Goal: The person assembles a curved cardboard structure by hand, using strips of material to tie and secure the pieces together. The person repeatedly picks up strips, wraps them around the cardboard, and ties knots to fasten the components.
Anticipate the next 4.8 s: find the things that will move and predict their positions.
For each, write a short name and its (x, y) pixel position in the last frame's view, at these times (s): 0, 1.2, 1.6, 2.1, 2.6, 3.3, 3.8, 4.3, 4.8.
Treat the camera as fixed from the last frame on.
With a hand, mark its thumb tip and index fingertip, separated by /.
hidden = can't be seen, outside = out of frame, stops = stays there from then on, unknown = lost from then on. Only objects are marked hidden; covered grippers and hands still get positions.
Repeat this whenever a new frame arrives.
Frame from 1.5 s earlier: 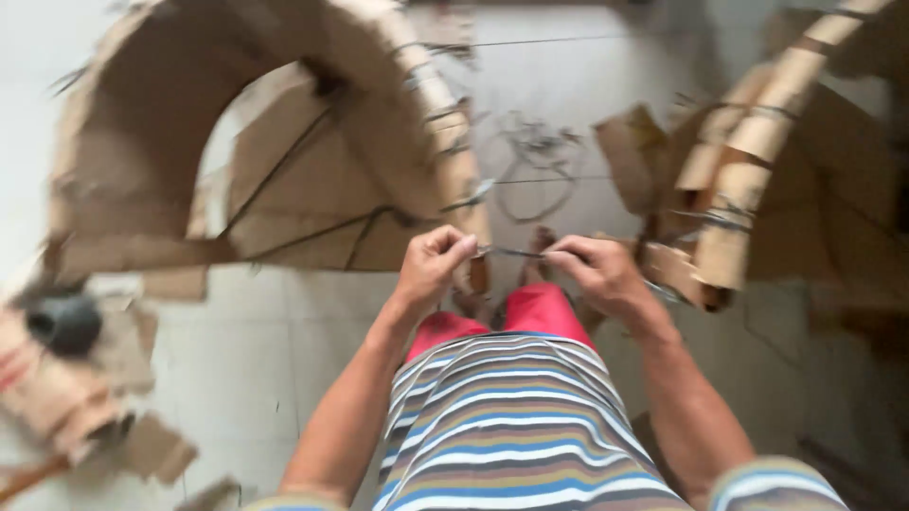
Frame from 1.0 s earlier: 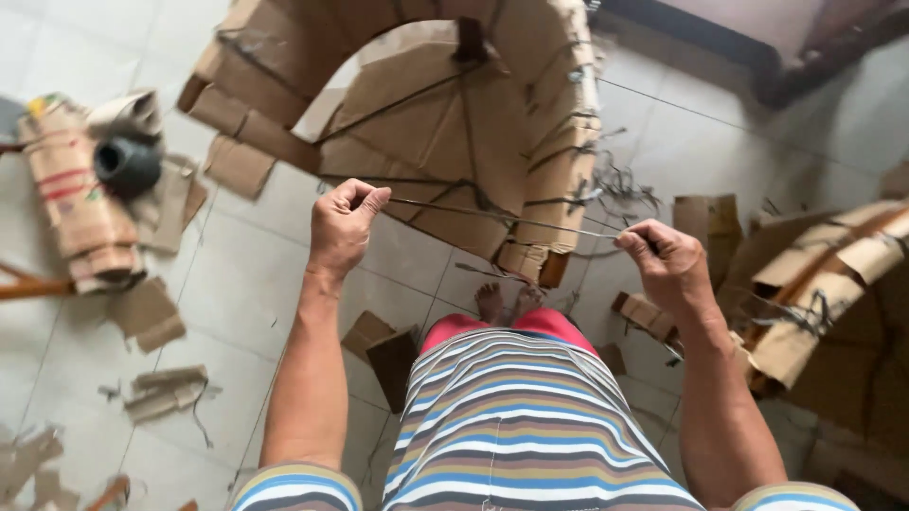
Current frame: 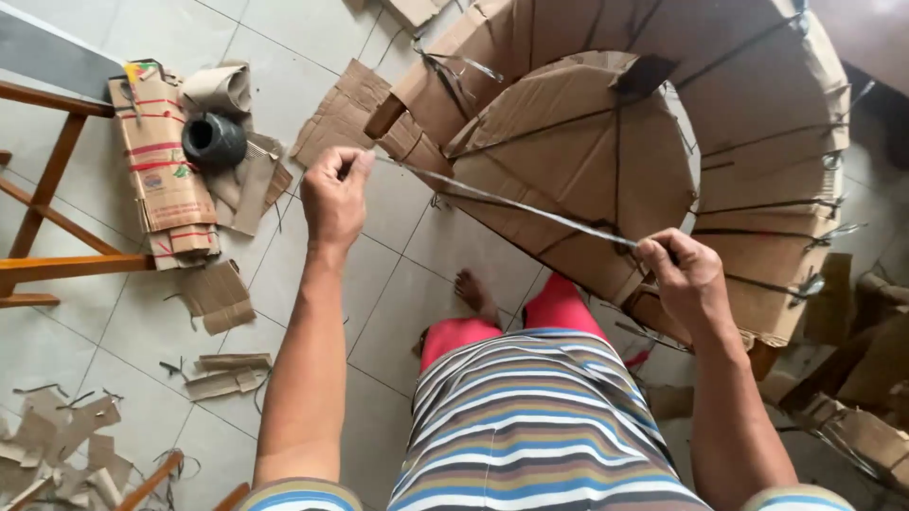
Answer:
dark grey plastic tie strip: (504, 202) (565, 88) (524, 99) (509, 104) (476, 27) outside (493, 19) (484, 65) (497, 65)
left hand: (369, 153)/(370, 163) (429, 45)/(418, 63) (435, 73)/(433, 83) (439, 77)/(437, 88) outside outside outside outside/(412, 4) outside
right hand: (646, 246)/(641, 256) (586, 112)/(571, 122) (548, 116)/(536, 126) (532, 124)/(519, 133) (500, 40)/(488, 52) outside (547, 48)/(539, 57) (550, 132)/(543, 142) (600, 153)/(583, 163)

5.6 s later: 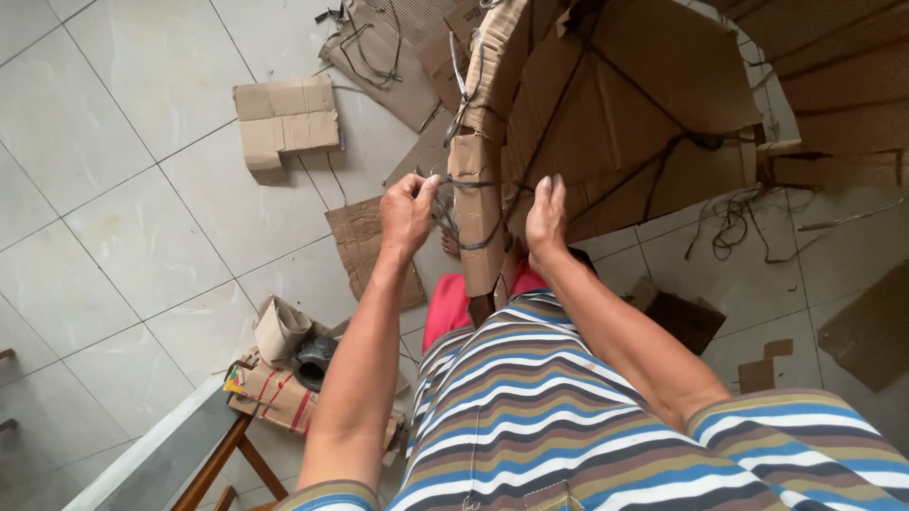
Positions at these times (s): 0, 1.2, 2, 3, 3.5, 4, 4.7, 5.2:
dark grey plastic tie strip: (469, 183) (513, 208) (495, 203) (441, 188) (423, 181) (432, 163) (438, 190) (439, 174)
left hand: (437, 175)/(436, 187) (462, 173)/(458, 184) (443, 169)/(452, 167) (430, 164)/(442, 163) (402, 170)/(409, 169) (438, 171)/(446, 170) (472, 209)/(458, 207) (398, 210)/(399, 223)
right hand: (550, 174)/(555, 171) (490, 155)/(488, 161) (494, 151)/(495, 144) (441, 194)/(448, 192) (442, 177)/(443, 186) (428, 161)/(432, 150) (440, 147)/(437, 156) (439, 148)/(435, 159)

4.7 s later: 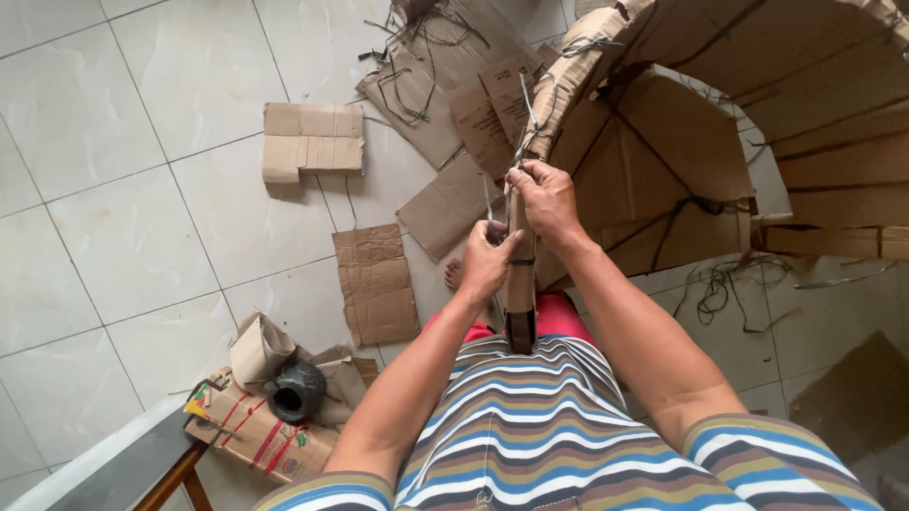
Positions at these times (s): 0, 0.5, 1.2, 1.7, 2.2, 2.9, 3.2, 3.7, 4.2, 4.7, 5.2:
dark grey plastic tie strip: (497, 210) (510, 192) (517, 194) (513, 212) (517, 203) (562, 211) (550, 216) (542, 223) (536, 225) (534, 225) (490, 251)
left hand: (526, 231)/(507, 230) (442, 230)/(440, 242) (529, 236)/(508, 204) (510, 234)/(505, 207) (522, 205)/(522, 207) (543, 212)/(545, 216) (542, 210)/(542, 208) (545, 221)/(546, 215) (536, 224)/(541, 218) (531, 230)/(536, 236) (497, 246)/(508, 242)
right hand: (510, 170)/(505, 177) (514, 169)/(509, 178) (517, 181)/(514, 187) (512, 209)/(510, 219) (531, 191)/(521, 200) (586, 218)/(584, 219) (555, 227)/(551, 223) (540, 227)/(549, 231) (531, 232)/(543, 235) (531, 223)/(538, 226) (483, 246)/(491, 247)

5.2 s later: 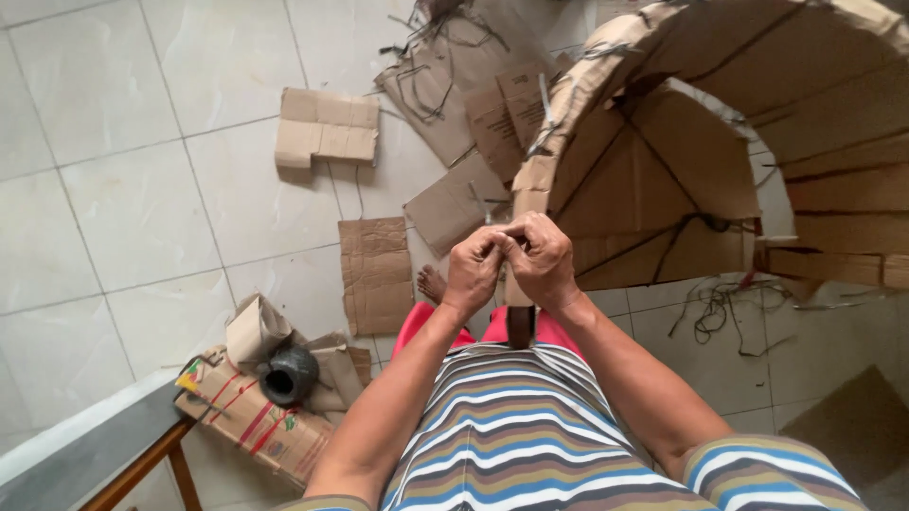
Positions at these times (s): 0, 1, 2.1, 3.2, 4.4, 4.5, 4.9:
dark grey plastic tie strip: (500, 238) (310, 307) (292, 181) (286, 149) outside outside outside
dark grey plastic tie strip: hidden (390, 111) (390, 111) (355, 54) (261, 35) (265, 32) (239, 13)
left hand: (507, 235)/(518, 232) (301, 241)/(306, 240) (294, 172)/(298, 176) (281, 148)/(284, 153) outside outside outside
right hand: (494, 233)/(502, 234) (304, 203)/(326, 232) (398, 109)/(405, 117) (342, 67)/(349, 71) (316, 7)/(298, 18) outside/(331, 5) outside

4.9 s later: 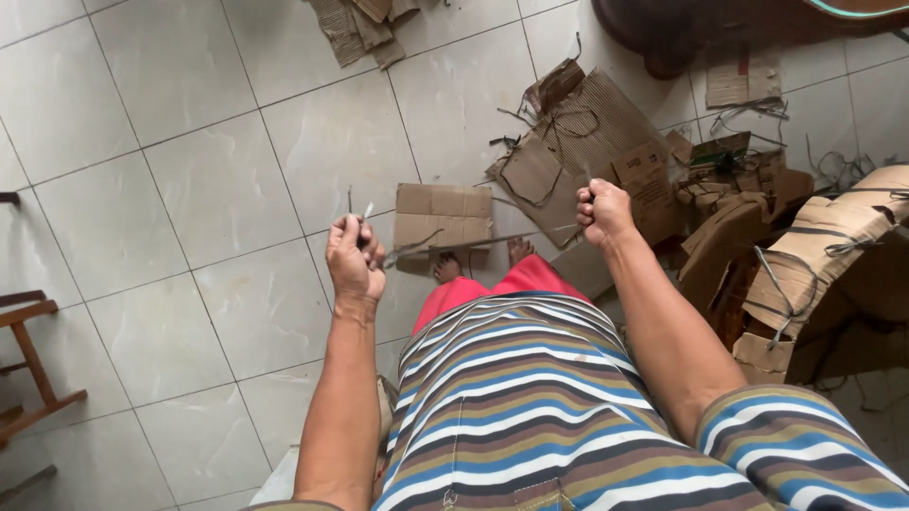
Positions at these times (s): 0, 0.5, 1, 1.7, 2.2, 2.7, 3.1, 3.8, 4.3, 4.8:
dark grey plastic tie strip: (361, 221) (340, 184) (354, 158) (371, 167) (396, 219) (474, 207) (407, 178) (485, 201) (479, 191) (460, 184)
dark grey plastic tie strip: (490, 240) (482, 213) (468, 190) (408, 223) (530, 98) (539, 171) (622, 181) (500, 144) (499, 158) (482, 195)
left hand: (351, 214)/(357, 218) (327, 177)/(334, 181) (340, 155)/(348, 159) (353, 159)/(361, 164) (379, 191)/(379, 196) (460, 182)/(461, 189) (400, 160)/(405, 166) (479, 211)/(482, 220) (482, 199)/(489, 202) (456, 184)/(461, 185)
right hand: (592, 178)/(589, 178) (611, 158)/(599, 157) (540, 190)/(544, 184) (420, 233)/(405, 229) (551, 138)/(536, 148) (558, 191)/(547, 201) (619, 195)/(606, 199) (500, 161)/(484, 160) (501, 159)/(482, 168) (492, 184)/(477, 191)

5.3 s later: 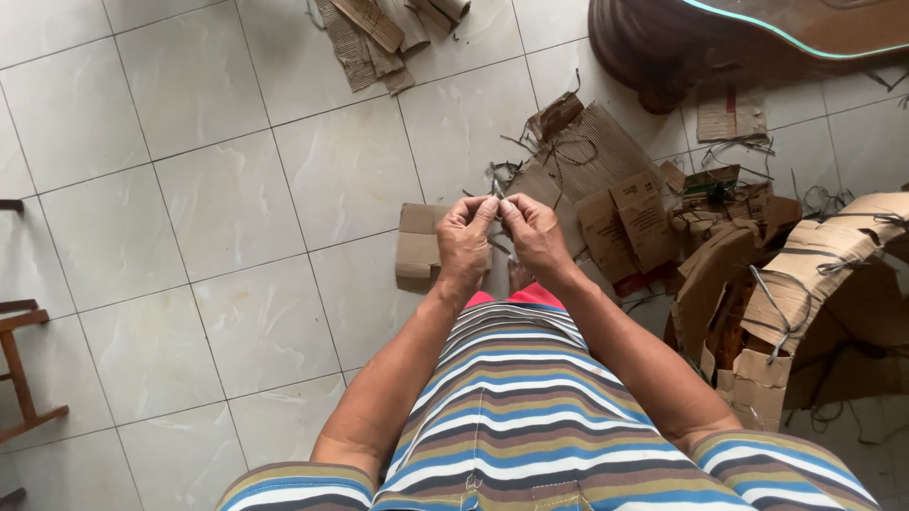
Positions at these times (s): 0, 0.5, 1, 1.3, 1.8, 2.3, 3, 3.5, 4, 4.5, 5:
dark grey plastic tie strip: (491, 199) (490, 228) (499, 221) (505, 223) (503, 229) (484, 292) (538, 250) (592, 290) (680, 339) (677, 318) (666, 314)
dark grey plastic tie strip: (500, 210) (503, 228) (535, 208) (523, 209) (523, 221) (529, 226) (551, 249) (603, 304) (681, 362) (692, 347) (667, 342)
left hand: (494, 200)/(497, 202) (492, 189)/(494, 195) (506, 199)/(509, 206) (513, 213)/(515, 219) (525, 228)/(521, 236) (524, 246)/(521, 252) (533, 236)/(538, 246) (593, 279)/(592, 287) (676, 333)/(671, 341) (676, 319)/(670, 325) (665, 313)/(661, 319)
right hand: (500, 202)/(487, 213) (503, 248)/(495, 259) (535, 207)/(516, 201) (524, 203)/(514, 208) (511, 219)/(500, 215) (540, 192)/(536, 197) (547, 241)/(543, 243) (619, 295)/(613, 290) (691, 348)/(683, 357) (731, 351)/(710, 326) (677, 349)/(672, 350)

